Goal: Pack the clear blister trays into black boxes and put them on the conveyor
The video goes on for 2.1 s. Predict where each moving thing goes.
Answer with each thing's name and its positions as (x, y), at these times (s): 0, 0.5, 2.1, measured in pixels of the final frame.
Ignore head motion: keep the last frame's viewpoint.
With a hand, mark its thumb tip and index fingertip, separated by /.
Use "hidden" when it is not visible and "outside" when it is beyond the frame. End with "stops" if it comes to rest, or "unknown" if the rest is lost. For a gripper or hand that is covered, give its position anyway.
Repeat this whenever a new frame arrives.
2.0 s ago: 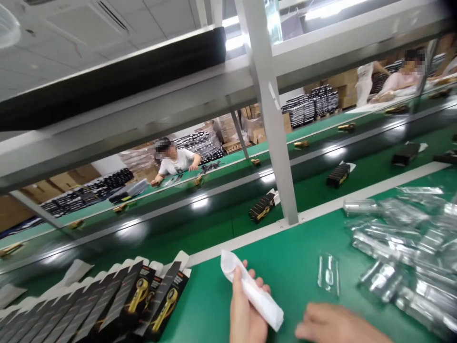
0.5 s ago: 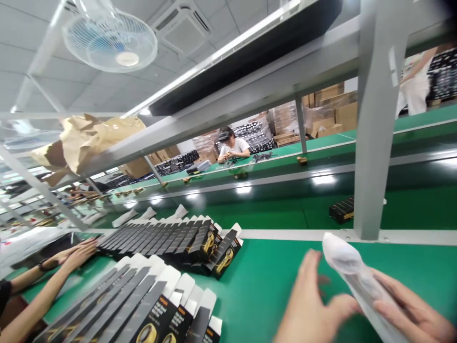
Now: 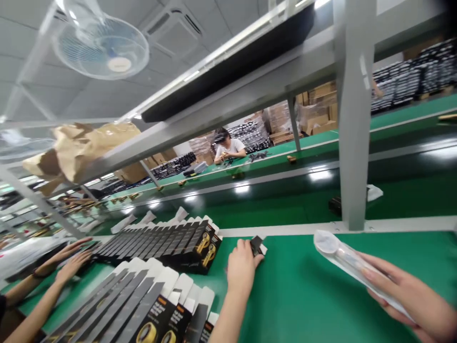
white-wrapped product: (353, 267) (368, 280) (311, 194)
clear blister tray: (357, 264) (372, 268) hidden
black product box: (256, 249) (309, 265) (286, 199)
left hand: (259, 257)/(249, 247) (322, 280)/(299, 254) (308, 210)/(307, 203)
right hand: (357, 264)/(352, 256) (376, 272)/(362, 273) (432, 318)/(386, 295)

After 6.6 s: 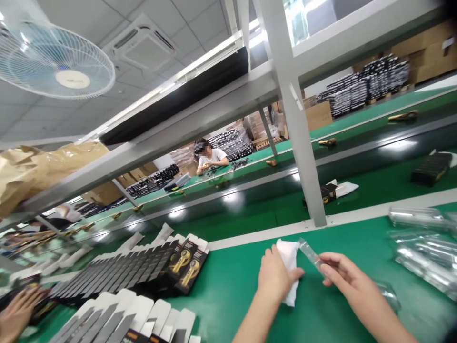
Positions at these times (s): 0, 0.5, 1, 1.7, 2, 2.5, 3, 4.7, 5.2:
white-wrapped product: (288, 269) (286, 269) (293, 272) (307, 279) (313, 276) (322, 271) (328, 263) (294, 196) (294, 196)
clear blister tray: (313, 256) (311, 252) (308, 273) (310, 283) (316, 278) (324, 269) (333, 259) hidden hidden
black product box: (191, 267) (191, 267) (191, 267) (191, 267) (191, 267) (198, 258) (285, 262) (286, 204) (286, 204)
white-wrapped product: hidden hidden hidden (180, 230) (180, 230) (180, 230) (180, 230) (180, 230) (205, 232)
clear blister tray: (386, 296) (386, 296) (386, 296) (386, 296) (386, 296) (386, 296) (386, 296) (386, 296) (362, 284)
left hand: (293, 267)/(274, 246) (295, 263)/(291, 259) (328, 302)/(302, 262) (308, 280)/(300, 259) (240, 250)/(233, 240) (197, 250)/(190, 248) (285, 281)/(277, 262) (238, 206)/(233, 202) unknown
right hand: (322, 264)/(318, 259) (320, 263)/(318, 252) (315, 290)/(305, 271) (316, 294)/(305, 268) unknown

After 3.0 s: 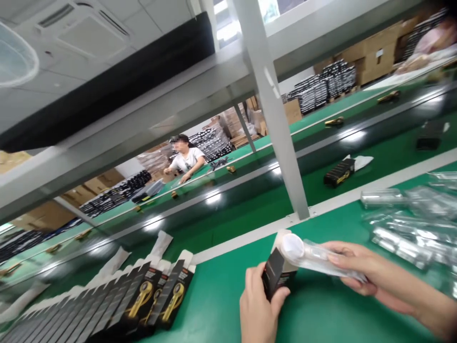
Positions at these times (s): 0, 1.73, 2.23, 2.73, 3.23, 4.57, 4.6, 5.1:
white-wrapped product: (318, 257) (279, 193) stops
black product box: (277, 269) (274, 206) stops
white-wrapped product: (160, 246) (160, 246) (189, 246) (235, 246) (261, 289) (281, 286) (281, 286) (283, 304)
clear blister tray: (362, 275) (362, 275) (344, 268) (328, 262) (322, 244) (311, 278) (311, 278) (325, 266)
left hand: (279, 288)/(268, 267) (221, 210)/(215, 206) unknown

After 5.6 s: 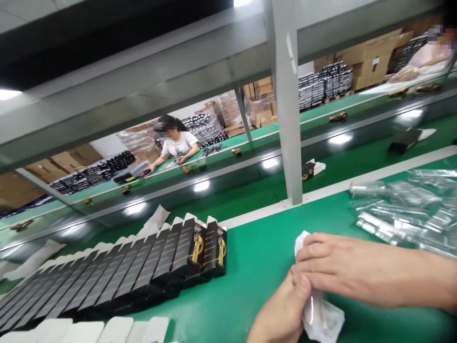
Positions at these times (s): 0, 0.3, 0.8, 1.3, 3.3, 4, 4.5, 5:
white-wrapped product: (316, 300) (319, 290) (281, 249) (309, 230) (270, 167) (339, 160) stops
clear blister tray: (314, 300) (316, 289) (291, 254) (310, 232) hidden hidden hidden hidden
black product box: (216, 250) (216, 250) (216, 250) (247, 242) (258, 172) (279, 179) stops
white-wrapped product: (154, 221) (154, 221) (154, 221) (154, 221) (154, 221) (232, 182) (290, 249) (290, 235)
clear blister tray: (319, 254) (319, 254) (319, 254) (319, 254) hidden hidden (307, 230) (303, 248)
left hand: (304, 275)/(323, 261) (325, 284)/(316, 253) (292, 258)/(279, 236) (244, 254)/(233, 234) (252, 188)/(246, 184) (230, 189)/(228, 191) (270, 242)/(282, 244) (314, 258)/(292, 243)
right hand: (322, 292)/(298, 289) (332, 276)/(296, 262) (297, 265)/(286, 244) (318, 232)/(307, 223) unknown

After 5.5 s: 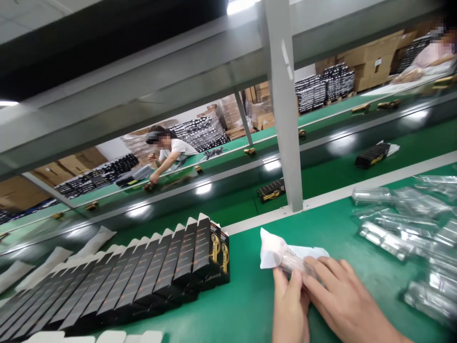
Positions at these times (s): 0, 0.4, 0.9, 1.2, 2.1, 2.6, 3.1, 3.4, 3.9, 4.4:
white-wrapped product: (289, 255) (289, 259) (312, 291) (308, 286) (310, 255) (338, 252) (332, 269) (347, 297) (325, 249) (268, 185)
clear blister tray: (298, 266) (304, 272) (313, 286) (312, 282) (318, 254) (345, 253) (338, 268) (344, 291) (315, 250) hidden
black product box: (208, 248) (208, 248) (208, 248) (208, 248) (207, 242) (291, 271) (286, 270) (312, 296) (271, 218) (255, 188)
left hand: (298, 267)/(280, 252) (303, 271)/(286, 253) (283, 264)/(271, 241) (292, 271)/(279, 247) (216, 236)/(202, 226) (291, 293)/(275, 255) (289, 293)/(271, 261) (322, 340)/(294, 278) unknown
right hand: (317, 282)/(302, 279) (307, 286)/(295, 256) (316, 291)/(295, 280) (314, 294)/(294, 277) (319, 257)/(311, 248) (348, 255)/(336, 248) (345, 268)/(333, 268) (345, 303)/(330, 288) (346, 253)/(325, 230) (382, 211)/(352, 207)

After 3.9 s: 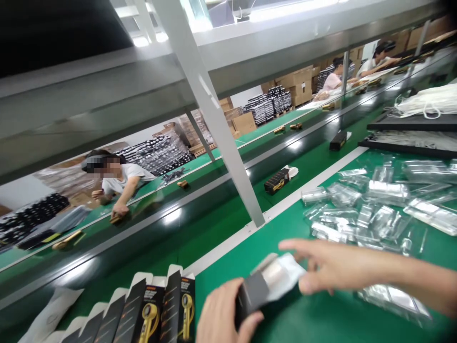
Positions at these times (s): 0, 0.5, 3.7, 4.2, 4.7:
white-wrapped product: (281, 275) (228, 210) (264, 196) stops
black product box: (231, 258) (213, 219) (231, 228) stops
white-wrapped product: hidden hidden (266, 302) outside (280, 312)
clear blister tray: hidden (311, 195) (272, 245) (257, 265) (260, 257)
right hand: (301, 270)/(284, 247) (324, 212)/(304, 213) (283, 257)/(277, 256) (272, 275)/(272, 282) (283, 271)/(278, 275)

